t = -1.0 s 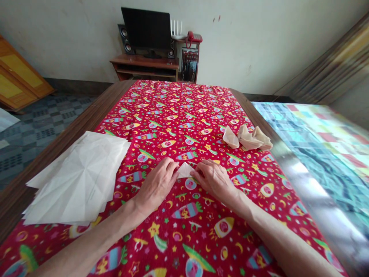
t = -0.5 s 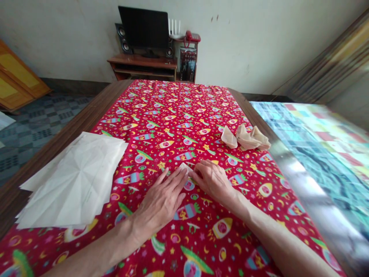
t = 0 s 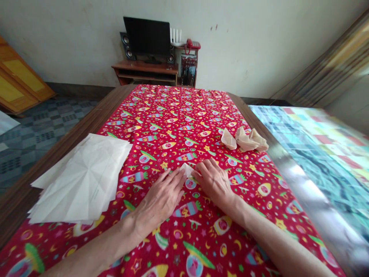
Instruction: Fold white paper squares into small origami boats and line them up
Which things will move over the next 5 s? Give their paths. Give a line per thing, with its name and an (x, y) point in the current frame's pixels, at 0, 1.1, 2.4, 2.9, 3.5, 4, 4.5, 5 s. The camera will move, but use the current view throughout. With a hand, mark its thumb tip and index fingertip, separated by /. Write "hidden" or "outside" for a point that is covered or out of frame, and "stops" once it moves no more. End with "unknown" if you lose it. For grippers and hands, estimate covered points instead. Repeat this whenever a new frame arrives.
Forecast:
white paper folded into an origami boat: (186, 170) (185, 172) (182, 167) (180, 168) (185, 178) stops
left hand: (183, 191)/(189, 176) (175, 181)/(181, 173) (181, 171)/(186, 165) (182, 170)/(181, 154) (178, 176)/(181, 178) (178, 182)/(179, 185) (177, 178)/(175, 183) (178, 178)/(175, 181)
right hand: (194, 173)/(196, 173) (198, 182)/(194, 176) (191, 173)/(189, 175) (186, 172)/(187, 176) (194, 177)/(189, 174) (192, 180)/(190, 180) (190, 175)/(193, 178) (187, 177)/(193, 177)

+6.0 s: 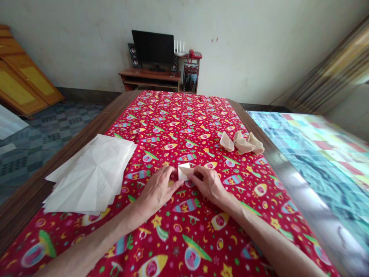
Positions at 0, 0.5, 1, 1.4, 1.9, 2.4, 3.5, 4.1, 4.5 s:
white paper folded into an origami boat: (184, 172) (182, 172) (185, 173) (183, 174) (182, 176) (182, 177) (182, 177) (188, 182) (187, 182)
left hand: (181, 180)/(176, 177) (176, 171)/(179, 173) (179, 175)/(179, 177) (177, 175)/(177, 177) (175, 177)/(177, 181) (176, 175)/(174, 179) (173, 172)/(172, 172) (183, 175)/(181, 176) (186, 174)/(185, 176)

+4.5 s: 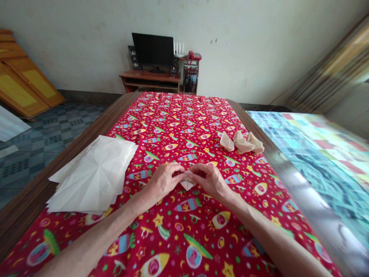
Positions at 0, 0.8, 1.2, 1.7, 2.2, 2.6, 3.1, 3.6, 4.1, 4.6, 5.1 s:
white paper folded into an origami boat: (187, 182) (188, 161) (185, 168) (191, 168) (189, 167) (188, 169) (187, 168) (186, 173) (187, 163) (182, 179) (188, 185)
left hand: (186, 173)/(186, 176) (171, 159)/(171, 161) (169, 164)/(169, 167) (186, 182)/(194, 168) (188, 184)/(193, 170) (176, 183)/(184, 172) (172, 174)/(178, 170) (170, 172)/(179, 166) (180, 171)/(182, 172) (182, 173)/(182, 181) (185, 178)/(187, 181)
right hand: (188, 174)/(189, 177) (205, 160)/(205, 162) (202, 165)/(202, 167) (202, 165)/(201, 167) (193, 184)/(185, 173) (197, 181)/(190, 174) (197, 172)/(197, 161) (194, 181)/(195, 175) (197, 176)/(198, 182) (190, 178)/(190, 173) (193, 178)/(197, 185)

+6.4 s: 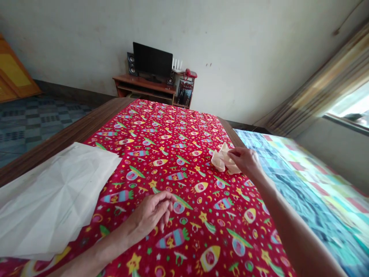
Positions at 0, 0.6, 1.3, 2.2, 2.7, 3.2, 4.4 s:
white paper folded into an origami boat: (227, 155) (219, 158) (216, 159) (219, 161) stops
white creased paper sheet: hidden hidden hidden hidden (65, 189) (54, 203) (157, 187)
left hand: (174, 202)/(175, 204) (175, 203)/(175, 207) (173, 204)/(175, 208) (172, 206)/(175, 209) (102, 213)/(111, 191) (63, 235)/(73, 203) (163, 218)/(164, 219)
right hand: (230, 154)/(228, 155) (225, 158)/(223, 160) (218, 161)/(220, 163) (208, 170)/(211, 179) (183, 202)/(187, 207) (183, 201)/(187, 207) (179, 215)/(179, 197)

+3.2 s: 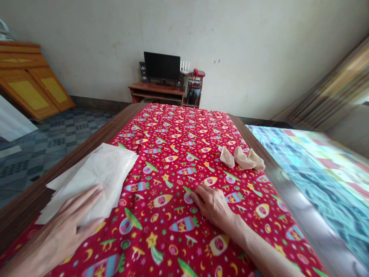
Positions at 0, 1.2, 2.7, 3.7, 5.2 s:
white creased paper sheet: (92, 189) (169, 178) (184, 182) stops
left hand: (99, 213)/(104, 190) (175, 204)/(176, 206) (167, 186)/(163, 194) (186, 203)/(195, 189) (179, 214)/(183, 192)
right hand: (193, 193)/(197, 198) (189, 204)/(189, 188) (201, 184)/(205, 193) (201, 184)/(206, 193) (198, 207)/(195, 200)

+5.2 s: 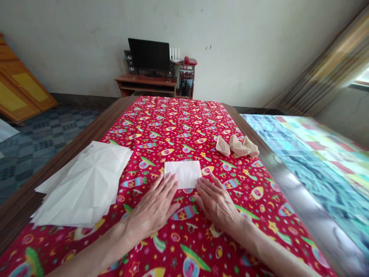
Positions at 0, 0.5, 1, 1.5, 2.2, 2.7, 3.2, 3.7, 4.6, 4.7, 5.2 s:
white creased paper sheet: (183, 174) (184, 173) (183, 172) (181, 179) (189, 192) (189, 180) stops
left hand: (179, 204)/(182, 184) (186, 184)/(185, 167) (176, 190)/(175, 170) (166, 181)/(176, 173) (173, 195)/(185, 194) (177, 186)/(175, 191) (178, 180)/(173, 187) (178, 178)/(177, 175) (190, 198)/(200, 186) (190, 198)/(200, 186) (184, 201)/(196, 188)
right hand: (196, 196)/(194, 189) (193, 181)/(192, 165) (184, 192)/(179, 184) (191, 190)/(183, 185) (206, 197)/(200, 195) (201, 193)/(203, 197) (202, 184)/(206, 194) (201, 182)/(206, 192) (202, 182)/(205, 191) (202, 182)/(205, 189) (197, 212)/(194, 187)

